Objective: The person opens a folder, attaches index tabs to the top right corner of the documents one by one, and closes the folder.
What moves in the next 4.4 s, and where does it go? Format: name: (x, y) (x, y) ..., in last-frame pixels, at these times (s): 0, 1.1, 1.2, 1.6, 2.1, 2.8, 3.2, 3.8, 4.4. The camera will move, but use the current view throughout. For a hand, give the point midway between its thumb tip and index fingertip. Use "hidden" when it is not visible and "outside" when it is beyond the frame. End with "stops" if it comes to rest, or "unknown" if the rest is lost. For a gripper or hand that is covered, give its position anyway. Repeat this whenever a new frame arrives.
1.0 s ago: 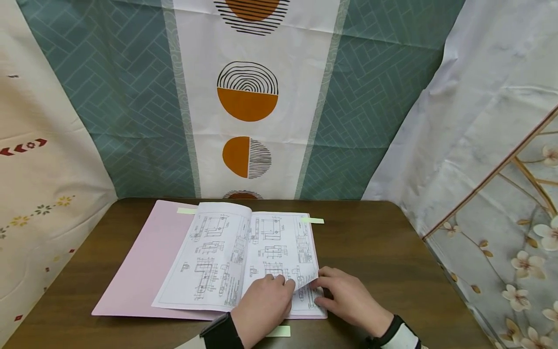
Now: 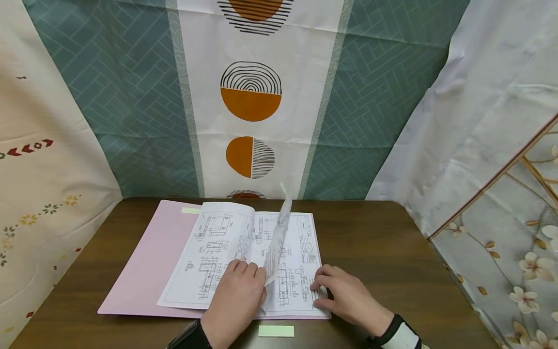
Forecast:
white technical drawing page: (277, 242) (230, 248) (228, 249) (225, 252) (225, 253) (220, 252) (210, 256) stops
left hand: (258, 284) (210, 294) (206, 295) (198, 293) (202, 280) (212, 285) (260, 283) (255, 287) (269, 295)

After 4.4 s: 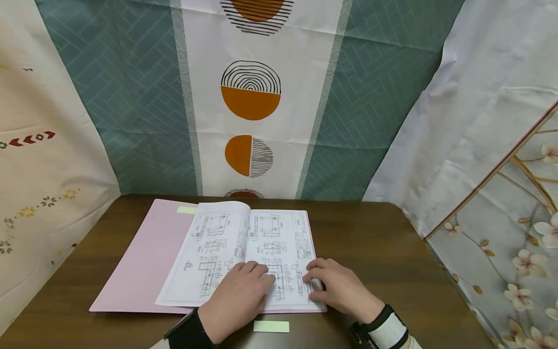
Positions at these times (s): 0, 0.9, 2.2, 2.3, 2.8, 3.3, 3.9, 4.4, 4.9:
light green index tab pad: (271, 326) (273, 327) (278, 316) (279, 314) (280, 290) (279, 283) stops
left hand: (265, 290) (262, 336) (262, 320) (264, 317) (266, 295) (265, 290) stops
right hand: (304, 293) (304, 297) (305, 297) (305, 298) (303, 288) (298, 278) (283, 283) (283, 289) (285, 289)

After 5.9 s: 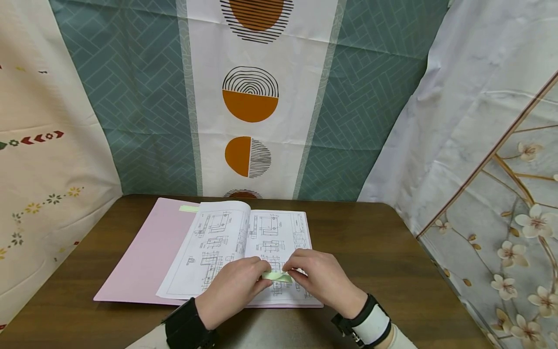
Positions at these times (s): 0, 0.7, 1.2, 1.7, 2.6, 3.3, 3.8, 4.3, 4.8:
light green index tab pad: (276, 277) (276, 278) (279, 282) (279, 285) (275, 286) (280, 307) (280, 316) stops
single light green index tab: (281, 274) (279, 278) (277, 278) (279, 275) (284, 267) (294, 264) (296, 268) stops
left hand: (268, 282) (268, 284) (269, 287) (270, 291) (265, 291) (272, 308) (270, 319) stops
right hand: (284, 274) (283, 280) (283, 277) (283, 276) (292, 267) (301, 266) (303, 271) stops

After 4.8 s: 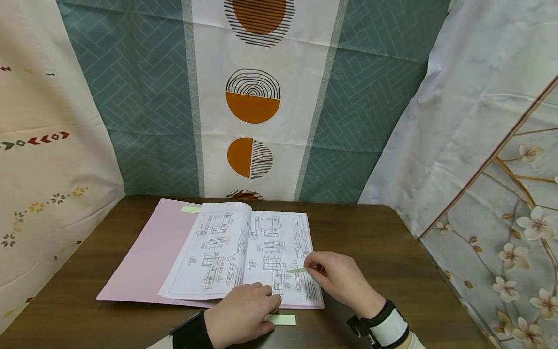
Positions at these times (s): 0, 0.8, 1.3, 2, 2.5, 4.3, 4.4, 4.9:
single light green index tab: (298, 270) (301, 265) (307, 249) (307, 229) (306, 221) stops
left hand: (269, 323) (257, 285) (256, 285) unknown
right hand: (303, 272) (304, 266) (312, 249) (311, 230) (311, 222) stops

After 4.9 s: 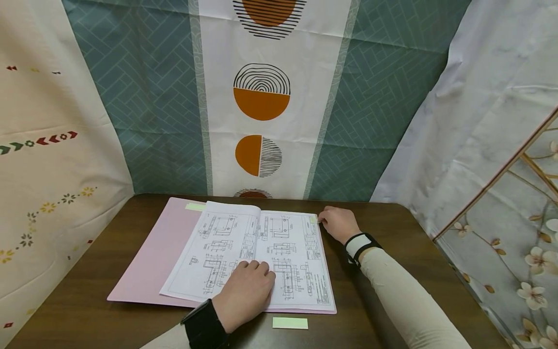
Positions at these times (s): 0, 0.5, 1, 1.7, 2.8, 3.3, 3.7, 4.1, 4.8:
left hand: (267, 285) (268, 281) (293, 248) (311, 233) (313, 234) (311, 232) (296, 249) (283, 282) (283, 302)
right hand: (319, 221) (319, 223) (318, 224) (318, 224) (318, 223) (318, 224) (317, 230) (317, 247) (319, 278)

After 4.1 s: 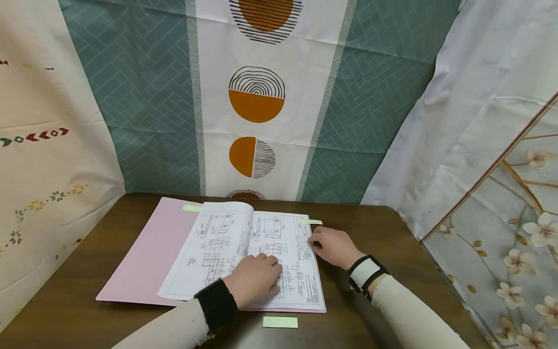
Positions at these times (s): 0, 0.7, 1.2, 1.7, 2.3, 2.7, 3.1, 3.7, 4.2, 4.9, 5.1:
white technical drawing page: (283, 255) (283, 255) (281, 256) (283, 253) (283, 248) (281, 242) (277, 239) (266, 235) (235, 229) (213, 247) (208, 251)
single light green index tab: (310, 222) (310, 222) (310, 222) (310, 222) (311, 222) (312, 220) (303, 198) (272, 189) (221, 185) hidden hidden
left hand: (276, 282) (274, 302) (271, 302) (275, 296) (274, 289) (268, 277) (258, 272) (252, 271) (244, 273) (243, 279) (241, 279)
right hand: (309, 247) (311, 278) (312, 283) (322, 280) (310, 292) stops

